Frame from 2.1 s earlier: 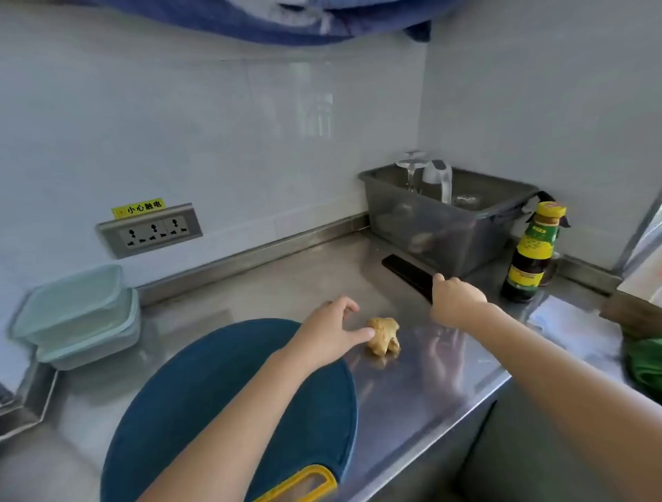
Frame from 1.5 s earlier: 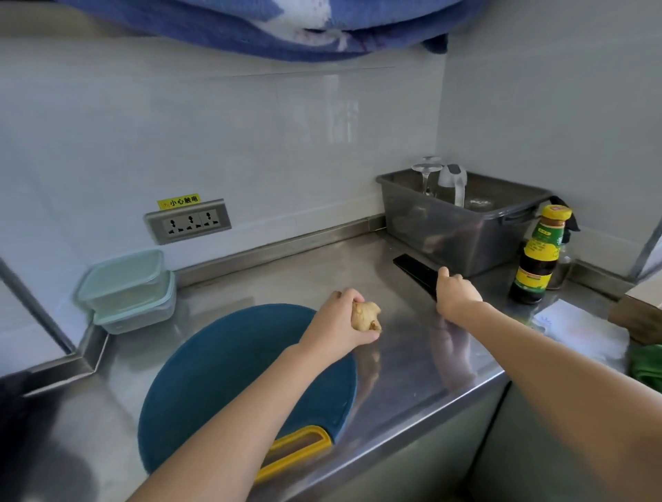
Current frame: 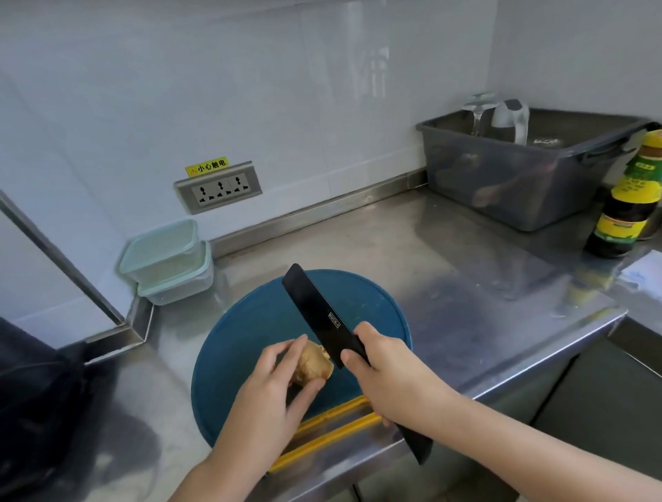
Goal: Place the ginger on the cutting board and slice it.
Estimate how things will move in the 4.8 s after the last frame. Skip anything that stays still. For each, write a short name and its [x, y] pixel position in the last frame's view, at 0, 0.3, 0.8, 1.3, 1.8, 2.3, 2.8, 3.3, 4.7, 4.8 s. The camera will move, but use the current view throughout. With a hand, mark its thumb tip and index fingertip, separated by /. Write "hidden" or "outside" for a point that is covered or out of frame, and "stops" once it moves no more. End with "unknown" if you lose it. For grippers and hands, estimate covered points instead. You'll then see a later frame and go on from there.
large piece of ginger root: [313, 363] [312, 364] [315, 365] [315, 366] [317, 363] [320, 366] [315, 368] [321, 367] [294, 370] [290, 368]
black kitchen knife: [344, 344] [336, 337] [331, 334] [329, 334] [325, 333] [329, 337] [334, 343] [329, 339] [353, 301] [351, 311]
left hand: [323, 378]/[310, 324] [323, 376]/[306, 321] [325, 365]/[310, 314] [326, 365]/[310, 315] [327, 362]/[310, 317] [327, 367]/[317, 333] [325, 369]/[310, 320] [327, 369]/[316, 326] [296, 391]/[300, 345] [292, 389]/[294, 343]
right hand: [341, 346]/[345, 348] [331, 337]/[337, 342] [329, 335]/[331, 340] [329, 341]/[329, 339] [331, 337]/[332, 335] [329, 347]/[335, 339] [333, 345]/[338, 345] [334, 347]/[338, 345] [343, 305]/[352, 314] [325, 329]/[341, 324]

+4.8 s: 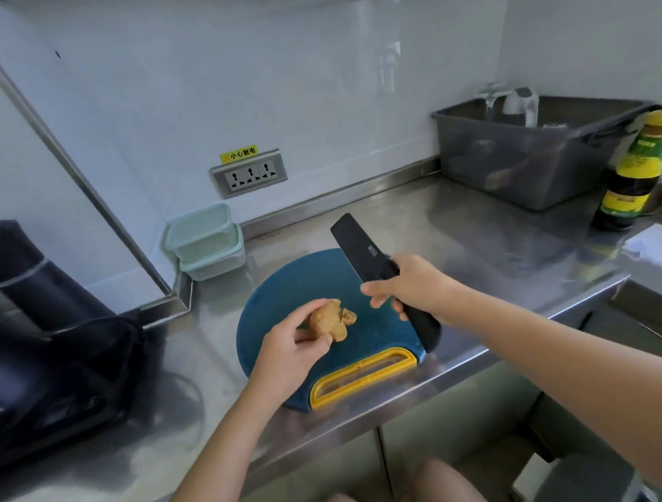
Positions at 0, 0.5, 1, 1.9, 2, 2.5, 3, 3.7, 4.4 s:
large piece of ginger root: [328, 321] [337, 304] [332, 312] [320, 318] [321, 317] [327, 315] [318, 333] [327, 329] [326, 333]
black kitchen knife: [382, 271] [373, 270] [360, 273] [363, 257] [363, 256] [370, 257] [352, 313] [357, 321] [355, 326]
small ginger knob: [349, 317] [353, 300] [362, 292] [374, 280] [373, 282] [373, 278] stops
left hand: [331, 337]/[332, 299] [360, 330]/[340, 280] [357, 320]/[335, 290] [324, 344]/[319, 292] [327, 341]/[321, 291] [344, 334]/[333, 290] [331, 355]/[329, 311] [335, 350]/[334, 318] [331, 354]/[335, 327]
right hand: [360, 286]/[372, 283] [343, 303]/[361, 281] [343, 303]/[355, 283] [368, 280]/[371, 255] [363, 283]/[370, 255] [370, 262]/[391, 270] [354, 314]/[377, 329] [363, 321]/[380, 340] [368, 341]/[382, 358]

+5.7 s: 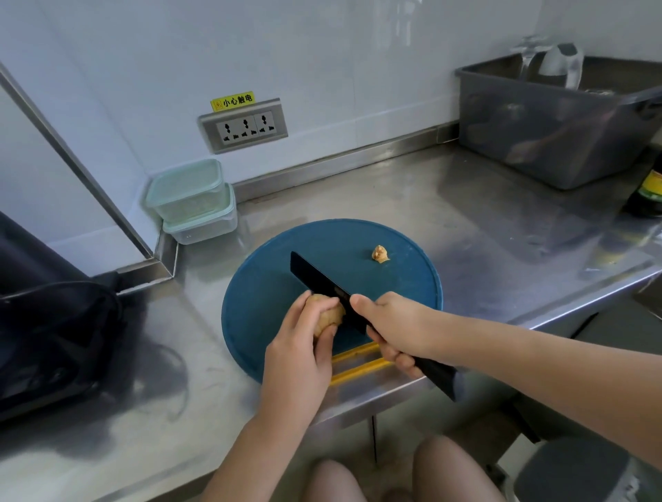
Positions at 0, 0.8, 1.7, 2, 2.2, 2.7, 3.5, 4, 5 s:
black kitchen knife: [354, 313] [363, 303] [357, 301] [357, 301] [357, 302] [362, 304] [354, 303] [349, 303] [341, 307]
left hand: [332, 333]/[339, 306] [330, 330]/[323, 298] [331, 329]/[322, 298] [331, 331]/[322, 298] [332, 330]/[323, 298] [331, 328]/[327, 294] [326, 325]/[325, 284] [324, 323]/[321, 286] [322, 323]/[318, 287]
right hand: [350, 297]/[374, 339] [357, 280]/[383, 328] [356, 282]/[375, 328] [354, 283]/[375, 328] [354, 283]/[375, 329] [357, 284]/[377, 327] [347, 277]/[362, 319] [344, 280]/[359, 319] [338, 284]/[351, 324]

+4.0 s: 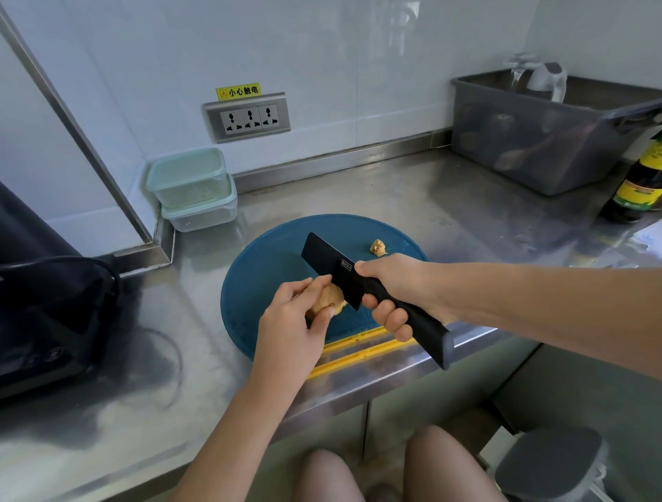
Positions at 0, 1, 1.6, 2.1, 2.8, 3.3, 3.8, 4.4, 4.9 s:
large piece of ginger root: [328, 299] [328, 300] [328, 301] [326, 304] [312, 297] [309, 296] [311, 283] [312, 288] [309, 288]
black kitchen knife: [360, 287] [351, 291] [349, 293] [341, 295] [344, 248] [354, 245] [352, 226] [344, 271] [347, 287]
left hand: [330, 308]/[329, 272] [329, 308]/[326, 273] [327, 309]/[325, 276] [326, 313]/[323, 278] [319, 309]/[314, 275] [318, 308]/[314, 276] [319, 294]/[312, 262] [328, 299]/[314, 276] [324, 295]/[315, 277]
right hand: [354, 266]/[371, 301] [347, 270]/[361, 306] [344, 277]/[359, 313] [356, 299]/[358, 309] [332, 235]/[357, 264] [340, 251]/[365, 265] [350, 244]/[355, 241] [351, 266]/[365, 285] [345, 299]/[359, 301]

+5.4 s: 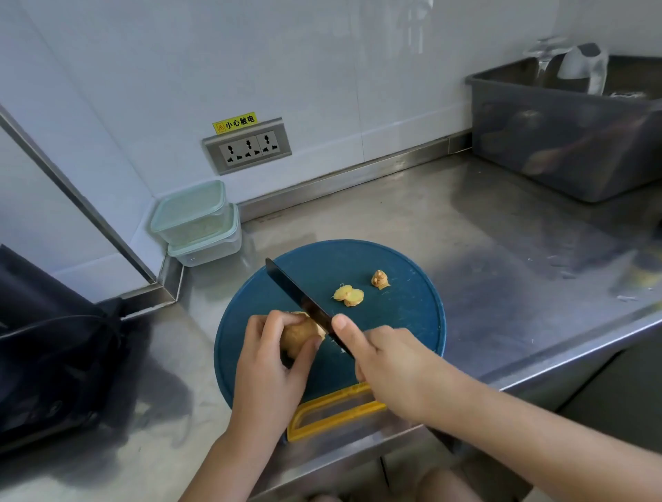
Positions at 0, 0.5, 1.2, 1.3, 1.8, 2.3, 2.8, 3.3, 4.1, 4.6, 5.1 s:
black kitchen knife: [331, 327] [337, 338] [323, 326] [318, 324] [336, 344] [322, 337] [333, 353] [325, 344] [334, 355] [311, 318] [317, 287]
left hand: [322, 340]/[306, 322] [318, 334]/[305, 315] [317, 333]/[302, 316] [317, 333]/[302, 316] [319, 335]/[305, 316] [314, 333]/[300, 314] [312, 337]/[300, 316] [311, 330]/[301, 311] [313, 334]/[301, 313] [303, 337]/[291, 313] [298, 337]/[290, 313]
right hand: [335, 312]/[356, 370] [328, 306]/[361, 369] [310, 296]/[339, 346] [306, 292]/[332, 341] [329, 313]/[358, 374] [310, 305]/[336, 358] [320, 319]/[349, 379] [311, 307]/[342, 363] [319, 322]/[353, 383] [296, 289]/[318, 335] [302, 271]/[336, 303]

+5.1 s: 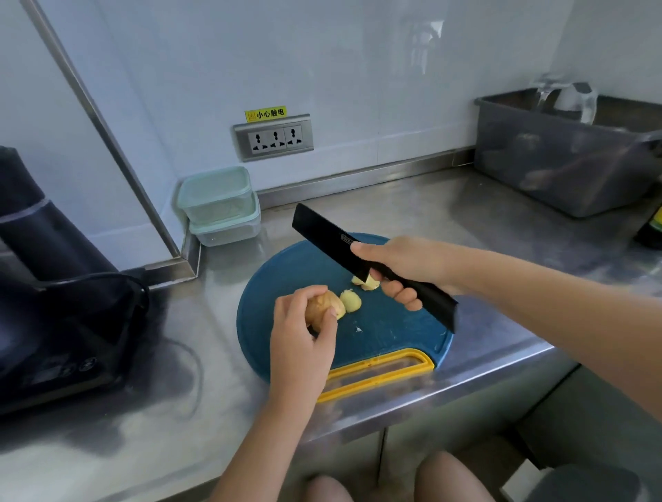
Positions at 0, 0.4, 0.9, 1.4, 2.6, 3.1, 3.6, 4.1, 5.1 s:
black kitchen knife: [360, 261] [366, 301] [347, 310] [349, 307] [347, 293] [368, 312] [348, 295] [368, 314] [365, 322]
left hand: [332, 308]/[327, 286] [339, 311]/[330, 289] [338, 314]/[330, 304] [339, 313]/[331, 305] [341, 303]/[327, 299] stops
right hand: [346, 246]/[376, 276] [364, 282]/[384, 327] [352, 322]/[376, 353] [354, 313]/[375, 353] [332, 268]/[356, 309] [355, 284]/[383, 331] [333, 266]/[357, 304] [357, 283]/[386, 331] [354, 292]/[384, 340]

